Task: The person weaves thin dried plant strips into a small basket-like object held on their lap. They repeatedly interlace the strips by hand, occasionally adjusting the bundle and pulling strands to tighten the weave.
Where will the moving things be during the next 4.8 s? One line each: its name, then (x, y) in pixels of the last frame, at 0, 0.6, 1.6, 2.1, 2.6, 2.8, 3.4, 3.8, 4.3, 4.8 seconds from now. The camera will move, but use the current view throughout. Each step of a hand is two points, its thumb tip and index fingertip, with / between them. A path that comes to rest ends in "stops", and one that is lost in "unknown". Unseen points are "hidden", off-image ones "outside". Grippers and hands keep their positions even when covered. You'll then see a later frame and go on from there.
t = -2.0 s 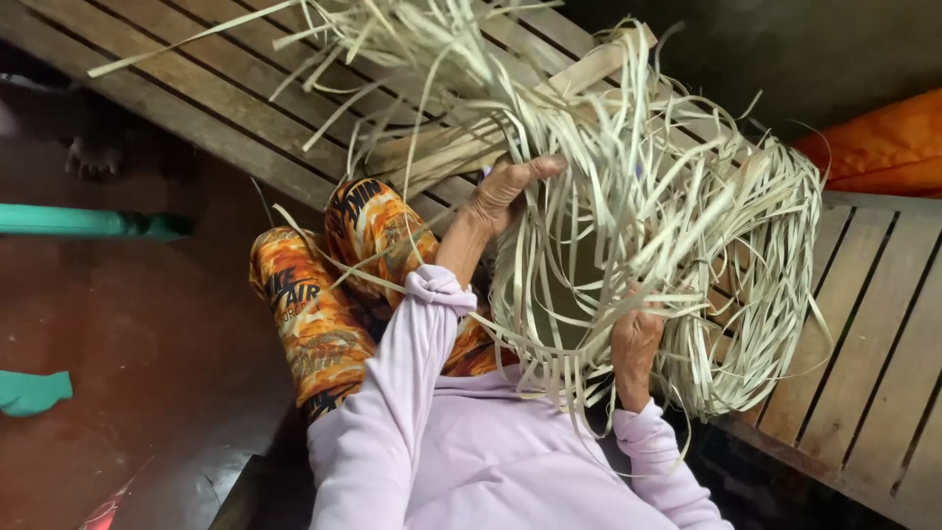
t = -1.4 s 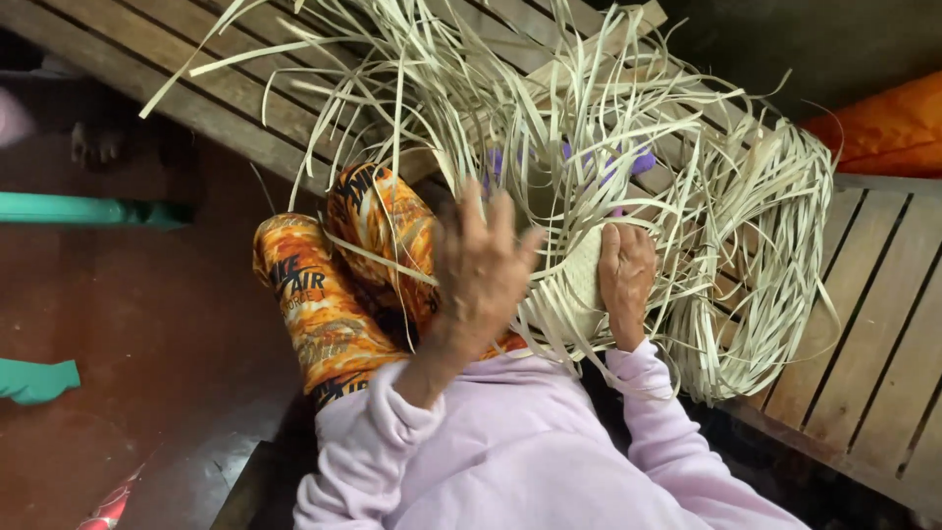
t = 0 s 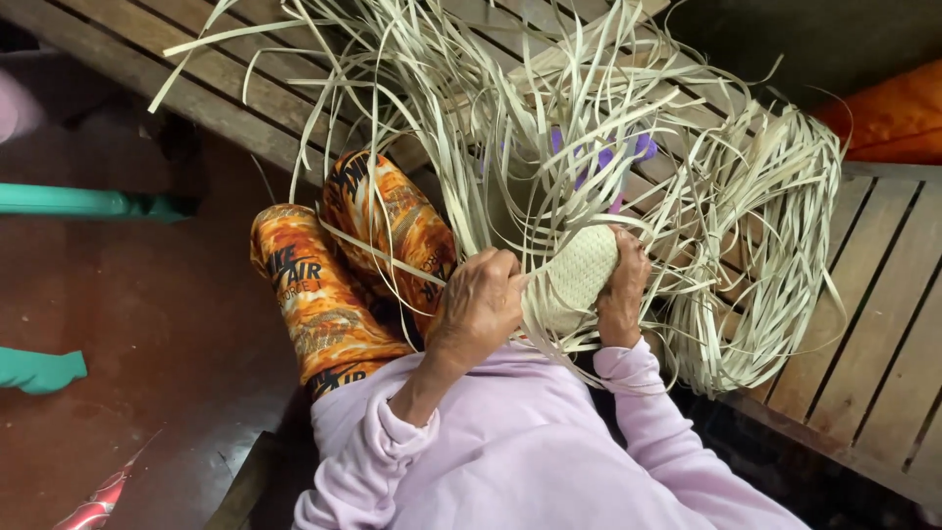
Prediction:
left hand: (524, 276)/(515, 287) (520, 282)/(520, 285) (530, 262)/(524, 273) (537, 276)/(534, 279) (537, 273)/(536, 278) (544, 277)/(536, 288) (535, 267)/(537, 269) (540, 267)/(537, 275) (550, 285)/(544, 294) (546, 277)/(545, 276)
right hand: (630, 236)/(616, 232) (575, 254)/(567, 246) (535, 288)/(536, 288) (553, 299)/(560, 308) (548, 284)/(544, 292) (550, 268)/(544, 272) (550, 283)/(549, 282) (562, 304)/(559, 307) (562, 279)/(563, 286) (550, 265)/(556, 267)

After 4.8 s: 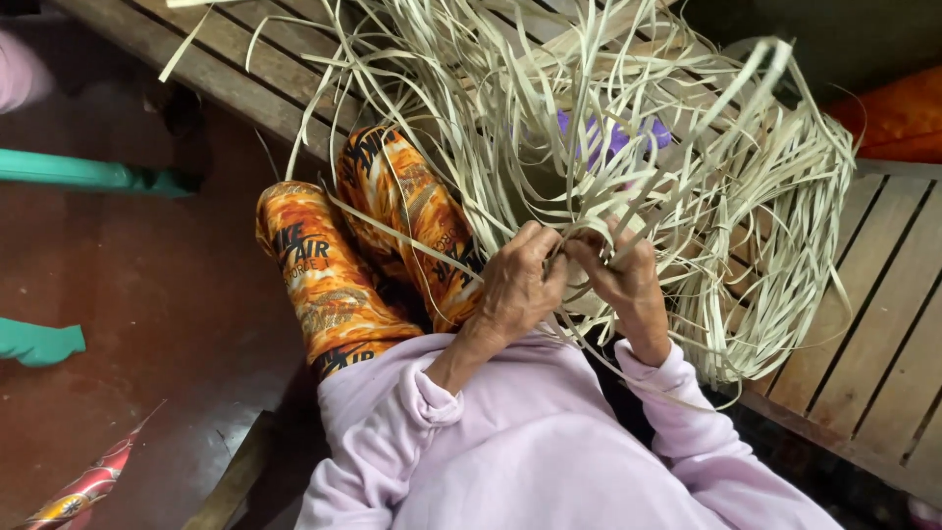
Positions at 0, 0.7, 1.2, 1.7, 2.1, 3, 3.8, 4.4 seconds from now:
left hand: (559, 260)/(558, 258) (559, 250)/(560, 252) (568, 253)/(567, 258) (560, 256)/(554, 267) (560, 258)/(563, 257) (563, 243)/(549, 267) (563, 239)/(565, 243) (557, 246)/(561, 249)
right hand: (566, 247)/(571, 249) (600, 298)/(602, 310) (585, 273)/(577, 279) (609, 235)/(602, 223) (577, 237)/(583, 244) (677, 272)/(669, 286) (578, 236)/(575, 226) (572, 237)/(569, 233)

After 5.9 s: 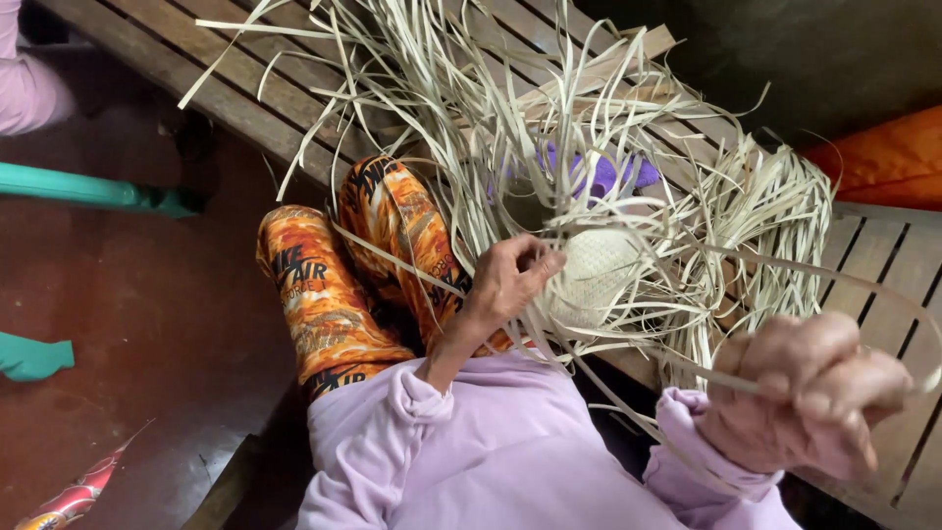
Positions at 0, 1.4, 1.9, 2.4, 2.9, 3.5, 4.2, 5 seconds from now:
left hand: (558, 256)/(552, 259) (525, 277)/(524, 276) (532, 277)/(541, 279) (543, 272)/(544, 282) (548, 281)/(544, 289) (548, 293)/(544, 296) (544, 273)/(547, 275) (556, 281)/(554, 286)
right hand: (816, 410)/(791, 414) (555, 265)/(543, 248) (552, 278)/(549, 275) (548, 302)/(547, 300) (564, 308)/(563, 309) (568, 285)/(563, 289) (552, 277)/(556, 269) (558, 306)/(562, 313)

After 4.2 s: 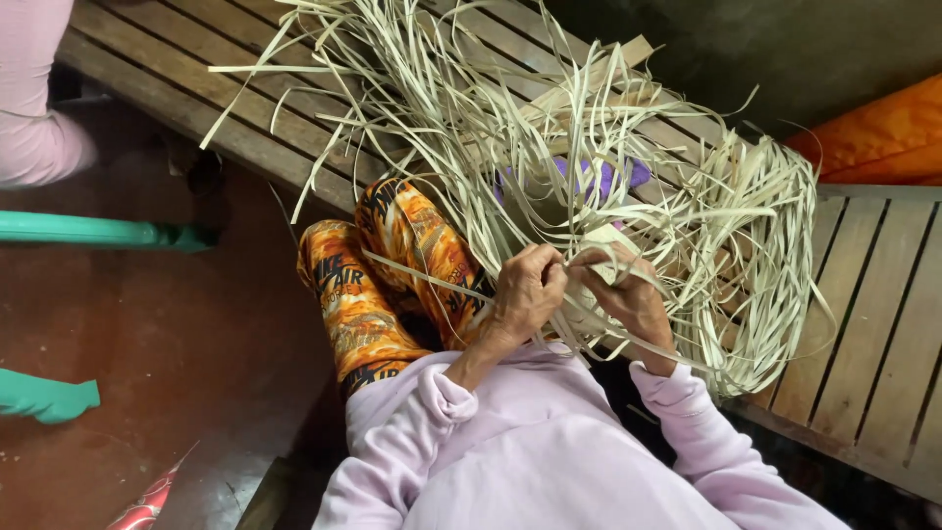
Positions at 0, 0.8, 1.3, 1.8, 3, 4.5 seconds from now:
left hand: (555, 269)/(558, 270) (568, 275)/(566, 280) (570, 282)/(568, 283) (564, 275)/(565, 276) (580, 270)/(575, 275) (579, 265)/(572, 275)
right hand: (564, 271)/(567, 264) (571, 297)/(575, 304) (598, 262)/(592, 261) (574, 261)/(574, 263) (588, 296)/(592, 292) (585, 288)/(588, 286)

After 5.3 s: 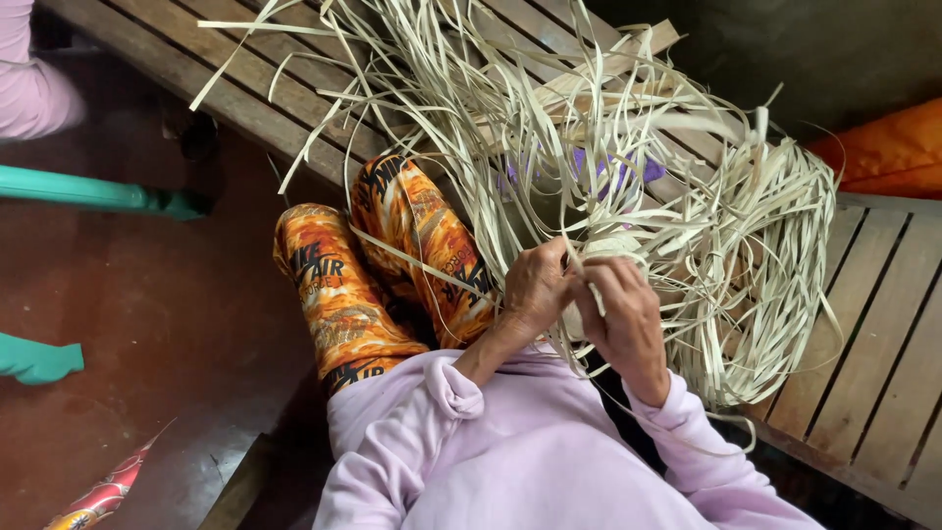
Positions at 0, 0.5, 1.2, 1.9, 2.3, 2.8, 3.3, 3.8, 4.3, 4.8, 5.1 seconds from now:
partly woven straw basket with loose strips: (583, 256) (583, 255) (577, 250) (583, 253) (588, 253) (601, 248) (603, 244) (588, 244) stops
left hand: (584, 264)/(573, 268) (577, 251)/(565, 269) (571, 261)/(573, 270) (577, 251)/(570, 273) (576, 244)/(569, 263) (645, 337)/(634, 351) (604, 244)/(595, 237) (561, 257)/(556, 265) (553, 267)/(561, 265) (567, 261)/(563, 272) (570, 261)/(565, 273)
right hand: (577, 284)/(578, 286) (684, 249)/(697, 258) (580, 259)/(582, 246) (589, 280)/(598, 284) (814, 356)/(811, 348) (704, 293)/(698, 290) (754, 336)/(751, 336) (654, 236)/(642, 228) (580, 262)/(578, 253) (571, 295)/(568, 285) (594, 297)/(584, 305)

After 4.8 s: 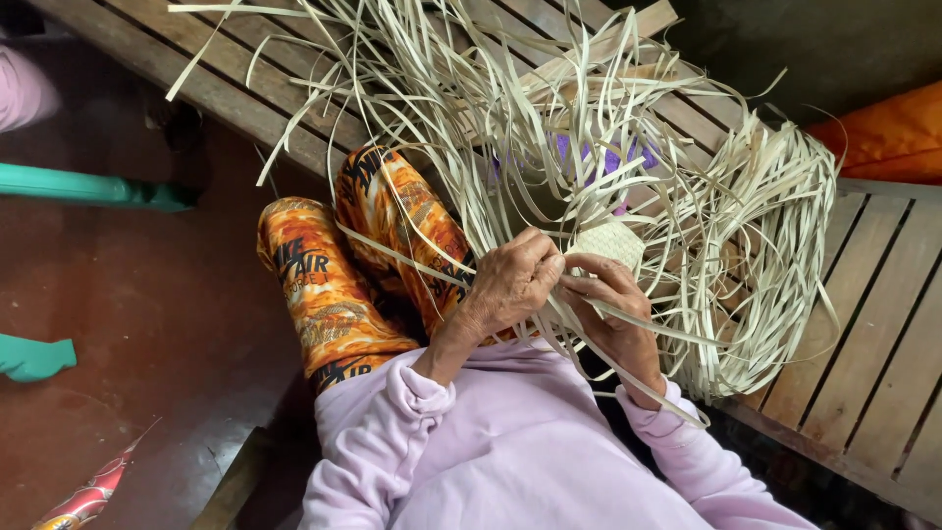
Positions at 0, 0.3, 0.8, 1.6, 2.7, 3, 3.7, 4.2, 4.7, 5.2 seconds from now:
left hand: (556, 256)/(552, 267) (559, 256)/(554, 268) (571, 268)/(564, 281) (565, 269)/(559, 270) (564, 254)/(560, 262) (569, 262)/(568, 265) (572, 271)/(566, 270) (563, 256)/(560, 269) (567, 258)/(566, 264) (573, 259)/(572, 259)
right hand: (559, 292)/(555, 282) (583, 293)/(573, 301) (566, 300)/(570, 305) (601, 251)/(602, 244) (581, 308)/(584, 314) (574, 292)/(574, 300) (601, 245)/(596, 238) (574, 260)/(579, 258) (580, 277)/(582, 286) (588, 262)/(585, 268)

